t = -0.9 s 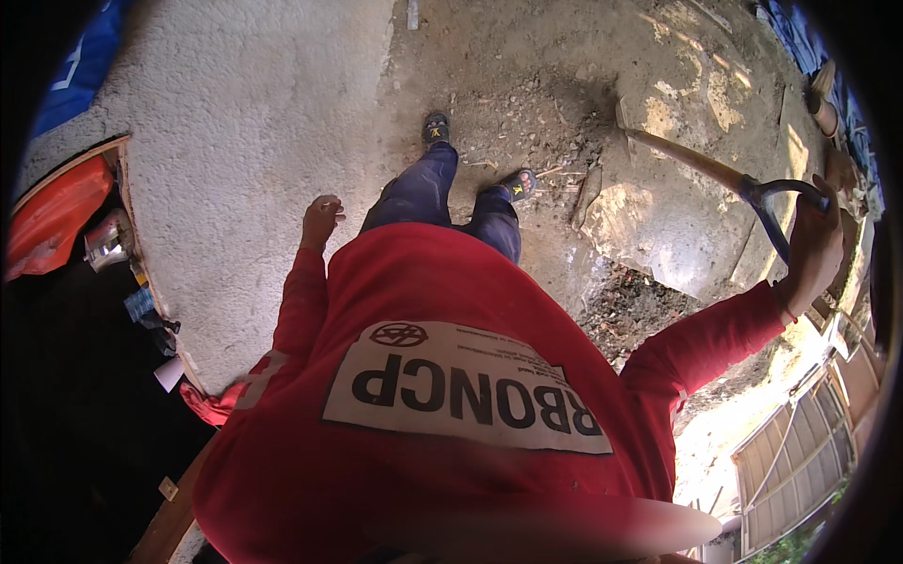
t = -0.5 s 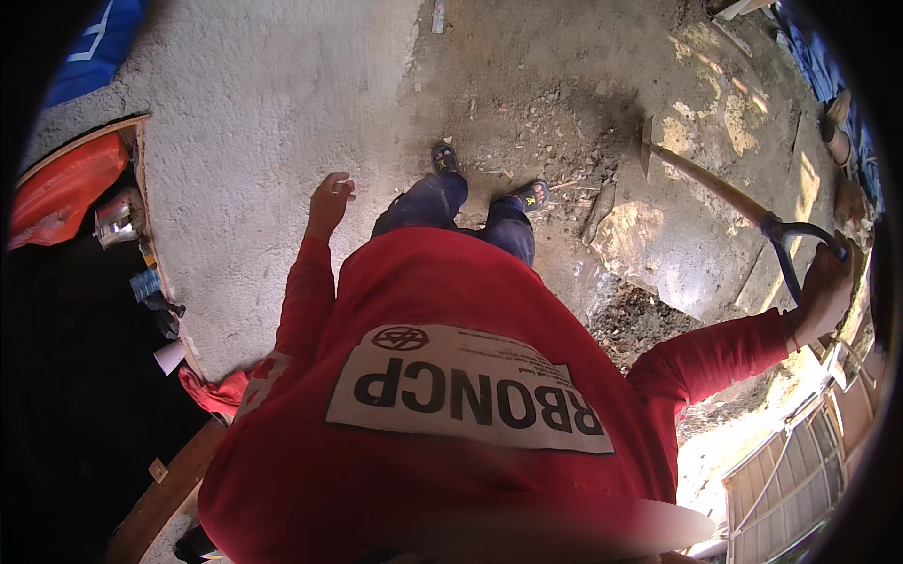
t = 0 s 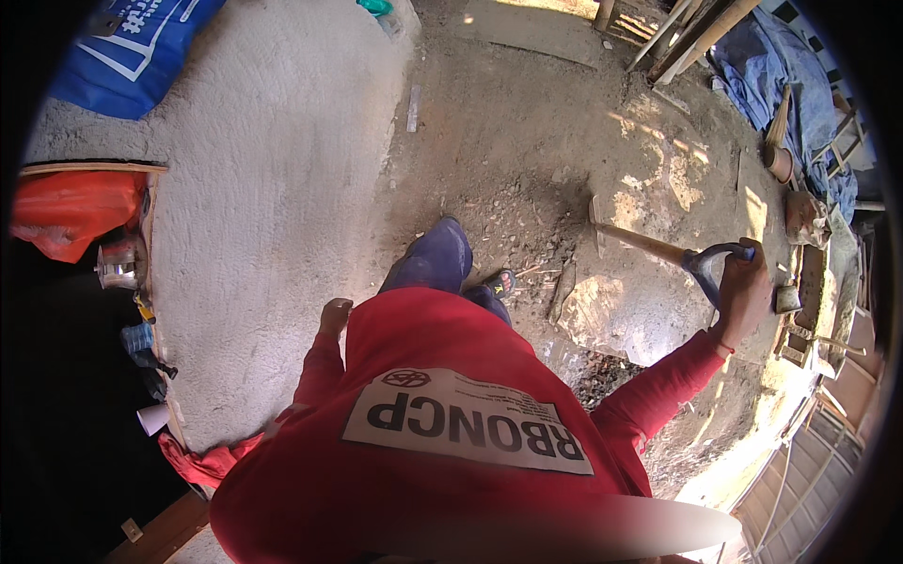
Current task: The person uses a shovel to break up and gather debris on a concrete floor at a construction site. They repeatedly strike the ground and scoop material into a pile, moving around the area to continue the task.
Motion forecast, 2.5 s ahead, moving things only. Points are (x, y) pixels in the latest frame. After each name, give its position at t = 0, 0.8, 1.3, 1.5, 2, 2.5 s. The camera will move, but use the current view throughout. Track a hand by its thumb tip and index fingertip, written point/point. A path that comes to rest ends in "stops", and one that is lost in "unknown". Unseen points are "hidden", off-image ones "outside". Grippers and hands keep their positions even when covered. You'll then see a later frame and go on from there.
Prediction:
shovel with wooden shaft and blue D-handle: (650, 245) (601, 179) (508, 13) (516, 37) (461, 89) (468, 112)
left hand: (351, 301)/(352, 302) (387, 233)/(386, 237) (523, 74)/(535, 110) (525, 30)/(529, 44) (465, 77)/(446, 64) (473, 103)/(449, 92)
right hand: (742, 253)/(746, 240) (658, 169)/(668, 161) (577, 10)/(603, 9) (557, 36)/(567, 38) (471, 123)/(471, 122) (492, 160)/(489, 159)

